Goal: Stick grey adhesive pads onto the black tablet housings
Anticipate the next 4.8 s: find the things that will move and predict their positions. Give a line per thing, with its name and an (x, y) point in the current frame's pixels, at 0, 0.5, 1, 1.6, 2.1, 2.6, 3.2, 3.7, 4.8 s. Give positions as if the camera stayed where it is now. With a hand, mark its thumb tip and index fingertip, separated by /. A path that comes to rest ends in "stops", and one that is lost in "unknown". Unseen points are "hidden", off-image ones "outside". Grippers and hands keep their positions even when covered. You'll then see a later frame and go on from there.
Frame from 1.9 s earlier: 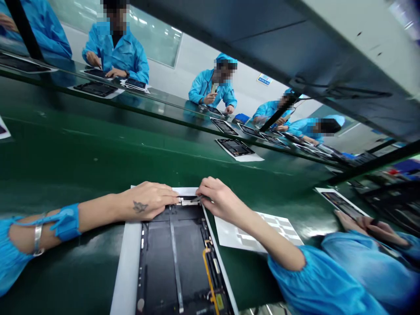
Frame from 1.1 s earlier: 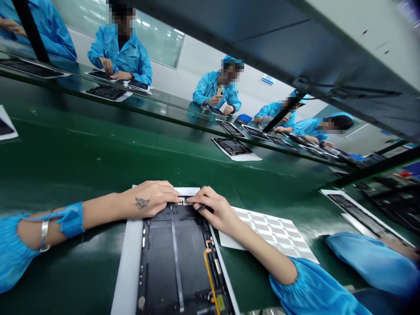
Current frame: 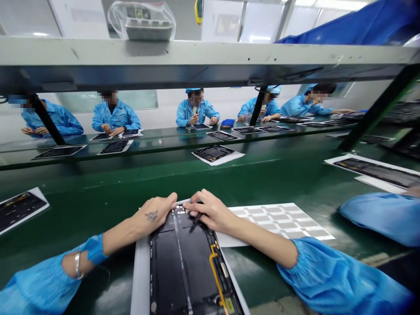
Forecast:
black tablet housing on white paper: (187, 261) (180, 245) (137, 163) (123, 165) stops
black tablet housing on white paper: (213, 153) (213, 153) (213, 153) (207, 150) (195, 161) (177, 263) (180, 267) stops
black tweezers: (196, 221) (204, 207) (207, 196) (198, 212) (252, 163) (253, 189) (268, 200) (262, 201) (265, 184)
left hand: (171, 206)/(169, 210) (169, 186)/(163, 192) (130, 153)/(128, 157) (191, 158)/(194, 161) (176, 166)/(178, 167) outside (263, 252)/(270, 241) (239, 228)/(249, 227) (223, 218)/(234, 208)
right hand: (192, 211)/(183, 209) (198, 199)/(191, 200) (201, 191)/(199, 198) (192, 210)/(189, 207) (251, 148)/(231, 168) (245, 186)/(241, 190) (263, 198)/(258, 202) (255, 198)/(253, 206) (262, 179)/(259, 185)

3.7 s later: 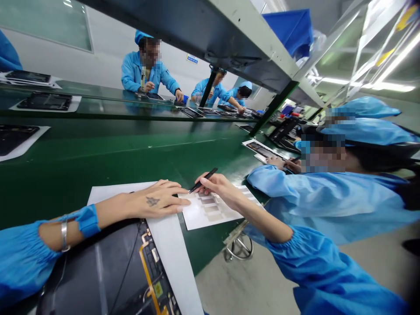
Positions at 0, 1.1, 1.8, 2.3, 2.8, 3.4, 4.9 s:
black tweezers: (203, 180) (209, 165) (130, 183) (131, 184) (130, 184) (130, 184) (128, 201)
grey adhesive pad: hidden (194, 176) (131, 210) (134, 209) (134, 209) (134, 209) (129, 210)
left hand: (182, 209)/(191, 205) (168, 203)/(179, 189) (92, 220)/(110, 220) (92, 219)/(112, 219) (93, 219)/(110, 221) (95, 220)/(111, 220) (95, 220)/(116, 216)
right hand: (199, 179)/(196, 185) (208, 160)/(204, 166) (117, 183)/(135, 196) (120, 183)/(137, 196) (118, 184)/(136, 197) (118, 184)/(133, 196) (114, 207)/(115, 212)

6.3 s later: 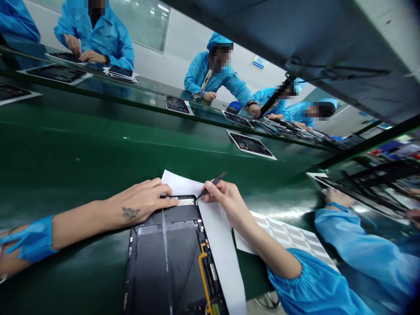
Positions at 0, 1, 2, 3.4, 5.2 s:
black tablet housing on white paper: (169, 258) (169, 258) (169, 258) (169, 258) (105, 110)
black tweezers: (212, 185) (222, 188) (186, 206) (198, 207) (249, 159)
left hand: (156, 199)/(179, 204) (175, 199)/(194, 202) (161, 206)/(174, 209) (161, 204)/(174, 208) (101, 104)/(98, 98)
right hand: (205, 180)/(203, 192) (218, 187)/(209, 190) (193, 201)/(192, 206) (193, 207)/(184, 209) (244, 152)/(228, 156)

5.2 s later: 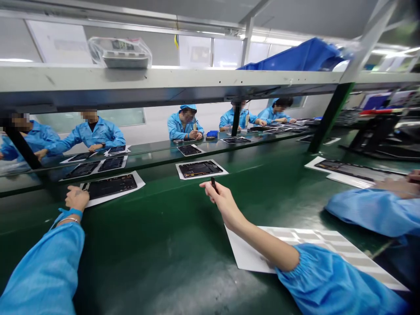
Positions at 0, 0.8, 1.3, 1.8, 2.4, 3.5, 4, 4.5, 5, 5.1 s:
black tablet housing on white paper: (110, 186) (52, 211) stops
black tablet housing on white paper: (200, 169) (195, 168) (189, 204) (173, 290) (173, 309) outside (180, 309) stops
black tweezers: (214, 185) (178, 248) (184, 255) (317, 218) (294, 241) (290, 217) (183, 212) (186, 214) stops
grey adhesive pad: hidden hidden hidden hidden hidden (264, 232) (176, 233) (179, 236) stops
left hand: (106, 183)/(104, 180) (177, 173)/(182, 174) unknown
right hand: (205, 182)/(200, 188) (176, 244)/(171, 235) (171, 249)/(166, 235) (307, 214)/(288, 212) (282, 238)/(283, 248) (280, 212)/(275, 217) (174, 209)/(183, 220) (178, 212)/(188, 226) stops

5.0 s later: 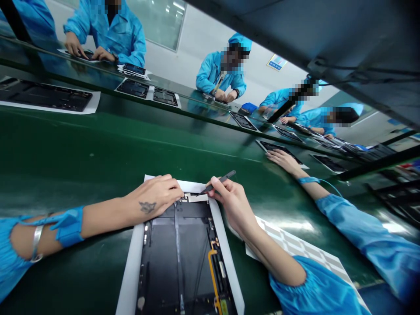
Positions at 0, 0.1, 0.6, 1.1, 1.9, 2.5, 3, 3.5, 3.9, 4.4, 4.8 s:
black tweezers: (218, 182) (218, 182) (218, 182) (218, 182) (218, 182) (213, 187) (210, 194) (230, 186) (228, 186) stops
left hand: (179, 195)/(180, 200) (179, 195)/(179, 200) (179, 194)/(179, 201) (178, 195)/(178, 201) (177, 195)/(184, 199) (178, 196)/(183, 198) (178, 196)/(182, 198) (176, 196)/(187, 199) stops
right hand: (210, 176)/(212, 194) (210, 177)/(212, 194) (210, 177)/(212, 194) (210, 177)/(212, 193) (209, 178)/(209, 192) (205, 184)/(200, 191) (199, 192)/(195, 196) (223, 181)/(218, 190) (221, 181)/(216, 190) (220, 182)/(218, 196) (218, 182)/(216, 196)

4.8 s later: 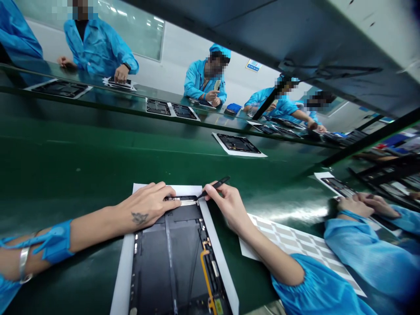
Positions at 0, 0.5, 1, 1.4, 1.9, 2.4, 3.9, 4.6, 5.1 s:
black tablet housing on white paper: (173, 257) (173, 257) (173, 257) (173, 257) (173, 257) (173, 257) hidden (94, 120) (94, 120)
black tablet housing on white paper: (238, 144) (238, 144) (238, 144) (238, 144) (238, 144) (238, 144) (238, 144) (238, 130) hidden
black tweezers: (213, 187) (204, 189) (176, 204) (195, 198) (206, 207) (190, 212) (209, 199) (190, 210) (299, 186)
left hand: (165, 201)/(180, 204) (176, 202)/(189, 199) (163, 205)/(168, 207) (165, 207)/(173, 206) stops
right hand: (206, 183)/(206, 197) (201, 189)/(193, 193) (181, 201)/(180, 205) (198, 199)/(195, 203) (205, 205)/(195, 207) (193, 204)/(177, 204) (210, 192)/(201, 197) (193, 205)/(185, 203) (305, 180)/(254, 177)

